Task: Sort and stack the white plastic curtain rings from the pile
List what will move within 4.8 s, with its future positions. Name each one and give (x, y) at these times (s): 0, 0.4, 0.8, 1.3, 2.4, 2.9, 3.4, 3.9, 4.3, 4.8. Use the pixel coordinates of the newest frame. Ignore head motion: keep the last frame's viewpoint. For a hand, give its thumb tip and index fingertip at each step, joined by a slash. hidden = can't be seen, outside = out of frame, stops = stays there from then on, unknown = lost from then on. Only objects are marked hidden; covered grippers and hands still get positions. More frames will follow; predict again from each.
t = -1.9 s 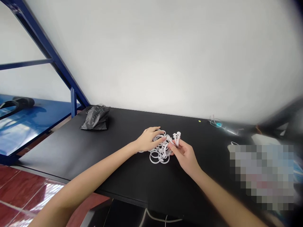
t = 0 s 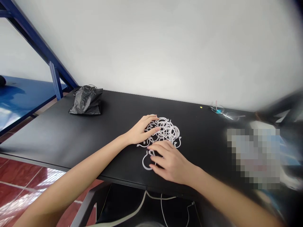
white plastic curtain ring: (149, 162) (173, 155) stops
white plastic curtain ring: hidden hidden hidden hidden (165, 135) (168, 138) (127, 114) stops
white plastic curtain ring: hidden hidden hidden hidden (143, 124) (143, 124) (143, 124) (143, 124) (160, 132) (160, 134)
left hand: (159, 129)/(161, 121) (155, 147)/(162, 123) (157, 143)/(162, 126) (158, 135)/(160, 128) (166, 142)/(172, 131) (169, 149)/(171, 134) (130, 114)/(129, 110) (145, 128)/(143, 128) (162, 138)/(161, 133) (165, 140)/(166, 130)
right hand: (152, 163)/(151, 162) (163, 142)/(161, 138) (163, 137)/(164, 136) (168, 131)/(167, 131) (170, 142)/(171, 135) (172, 140)/(171, 137) (175, 135)/(180, 123) (177, 135)/(178, 129) (169, 137)/(167, 133) (170, 135)/(167, 137)

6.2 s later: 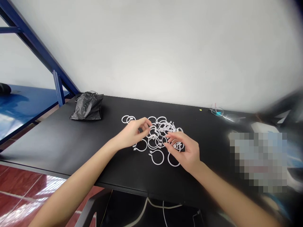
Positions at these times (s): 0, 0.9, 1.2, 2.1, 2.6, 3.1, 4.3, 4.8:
white plastic curtain ring: (150, 129) (161, 142) (130, 117) hidden hidden hidden hidden hidden
white plastic curtain ring: (141, 145) (141, 145) (141, 145) (142, 142) (136, 126) (121, 129) stops
white plastic curtain ring: hidden hidden hidden hidden hidden (158, 135) (150, 127) (154, 135)
left hand: (150, 130)/(152, 129) (163, 142)/(157, 141) (138, 116)/(133, 116) (140, 137)/(143, 138) (137, 122)/(136, 123) (163, 135)/(164, 129) (156, 133)/(153, 126) (160, 142)/(155, 133)
right hand: (167, 143)/(167, 136) (165, 146)/(164, 139) (172, 140)/(173, 131) (172, 141)/(169, 138) (173, 140)/(169, 138) (163, 145)/(164, 136) (168, 139)/(170, 129) (167, 140)/(164, 138)

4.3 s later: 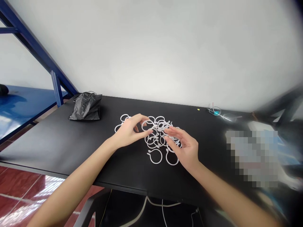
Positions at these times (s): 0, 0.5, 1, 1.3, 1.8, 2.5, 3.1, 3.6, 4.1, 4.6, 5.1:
white plastic curtain ring: (148, 127) (152, 135) (153, 136) (127, 129) (120, 127) (119, 130) (119, 130) (119, 130) (119, 130) hidden hidden
white plastic curtain ring: hidden (150, 120) (150, 120) (150, 120) (150, 120) (150, 122) (161, 137) (157, 144) (124, 117) (124, 121) (124, 125)
white plastic curtain ring: hidden hidden hidden hidden hidden hidden hidden hidden (144, 140) (144, 140) (152, 134)
left hand: (154, 132)/(151, 125) (158, 142)/(153, 132) (156, 141)/(152, 133) (133, 133)/(129, 129) (126, 129)/(123, 123) (148, 131)/(155, 129) (158, 146)/(169, 139) (156, 141)/(157, 143) (134, 117)/(128, 117) (142, 129)/(143, 127) (150, 133)/(150, 134)
right hand: (166, 139)/(168, 129) (165, 140)/(161, 138) (164, 140)/(161, 138) (165, 139)/(162, 135) (166, 139)/(162, 138) (168, 139)/(163, 139) (168, 137)/(166, 133) (161, 148)/(157, 150) (162, 147)/(161, 136) (159, 149)/(158, 142) (161, 145)/(159, 138)

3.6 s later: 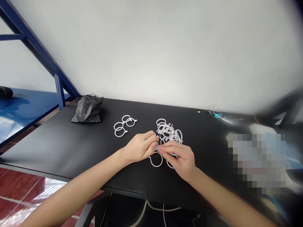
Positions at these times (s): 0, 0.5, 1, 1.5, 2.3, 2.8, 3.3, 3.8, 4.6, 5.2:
white plastic curtain ring: (157, 147) (125, 120) (125, 123) (125, 127) (125, 127) (125, 127) hidden hidden hidden hidden
white plastic curtain ring: hidden (145, 142) (145, 142) (152, 136) (158, 146) (157, 146) (129, 120) (127, 122) (124, 125) (124, 125)
white plastic curtain ring: hidden hidden hidden hidden hidden hidden (151, 136) (151, 136) (154, 130) (160, 144)
left hand: (156, 143)/(157, 145) (135, 119)/(128, 119) (142, 132)/(143, 129) (151, 136)/(151, 137) (161, 148)/(162, 143) (155, 142)/(154, 146) (134, 119)/(132, 120) (143, 126)/(145, 125) (152, 131)/(155, 128) (162, 148)/(162, 140)
right hand: (161, 151)/(157, 152) (162, 150)/(161, 139) (159, 152)/(158, 144) (161, 147)/(159, 141) (162, 148)/(159, 147) (162, 149)/(158, 146) (165, 146)/(162, 141) (164, 146)/(161, 144) (163, 145)/(162, 139) (164, 149)/(160, 144)

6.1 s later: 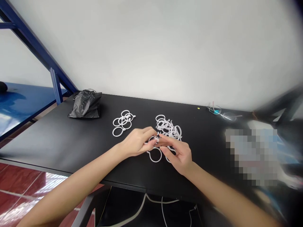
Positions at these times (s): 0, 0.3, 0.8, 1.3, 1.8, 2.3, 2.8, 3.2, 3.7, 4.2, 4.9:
white plastic curtain ring: (155, 140) (133, 117) (132, 120) (131, 120) (131, 120) (131, 120) hidden hidden hidden hidden hidden
white plastic curtain ring: (155, 154) (155, 154) (154, 158) (160, 139) (159, 138) (156, 135) (140, 119) (127, 114) stops
left hand: (156, 138)/(154, 138) (140, 120)/(136, 114) (138, 124)/(136, 117) (162, 144)/(168, 132) (161, 147)/(164, 138) (160, 144)/(162, 131) (143, 123)/(146, 115) (130, 116)/(129, 110) (151, 128)/(153, 119) (162, 141)/(167, 131) (161, 143)/(163, 134)
right hand: (162, 147)/(158, 136) (151, 159)/(150, 152) (154, 152)/(149, 154) (166, 138)/(162, 129) (164, 139)/(161, 133) (165, 137)/(162, 135) (167, 136)/(164, 130) (158, 145)/(154, 144) (161, 144)/(157, 144) (167, 140)/(166, 132) (167, 137)/(163, 135)

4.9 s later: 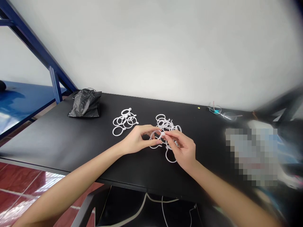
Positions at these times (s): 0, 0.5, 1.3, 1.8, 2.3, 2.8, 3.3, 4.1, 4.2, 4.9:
white plastic curtain ring: (157, 136) (150, 127) (128, 116) (126, 116) hidden hidden hidden hidden hidden hidden
white plastic curtain ring: (154, 143) (154, 143) (154, 143) (154, 143) (155, 136) (156, 137) (157, 138) (130, 116) (130, 117) hidden
left hand: (161, 142)/(163, 134) (153, 131)/(154, 120) (132, 117)/(129, 112) (154, 141)/(155, 131) (158, 142)/(159, 133) (160, 142)/(157, 134) (160, 142)/(156, 134) (132, 116)/(134, 111) (132, 117)/(133, 113) (141, 120)/(142, 118)
right hand: (167, 137)/(163, 135) (169, 136)/(167, 130) (167, 138)/(163, 135) (167, 137)/(163, 136) (165, 138)/(162, 134) (166, 138)/(163, 136) (166, 138)/(162, 136) (169, 136)/(165, 132) (169, 136)/(165, 132) (170, 130)/(168, 127)

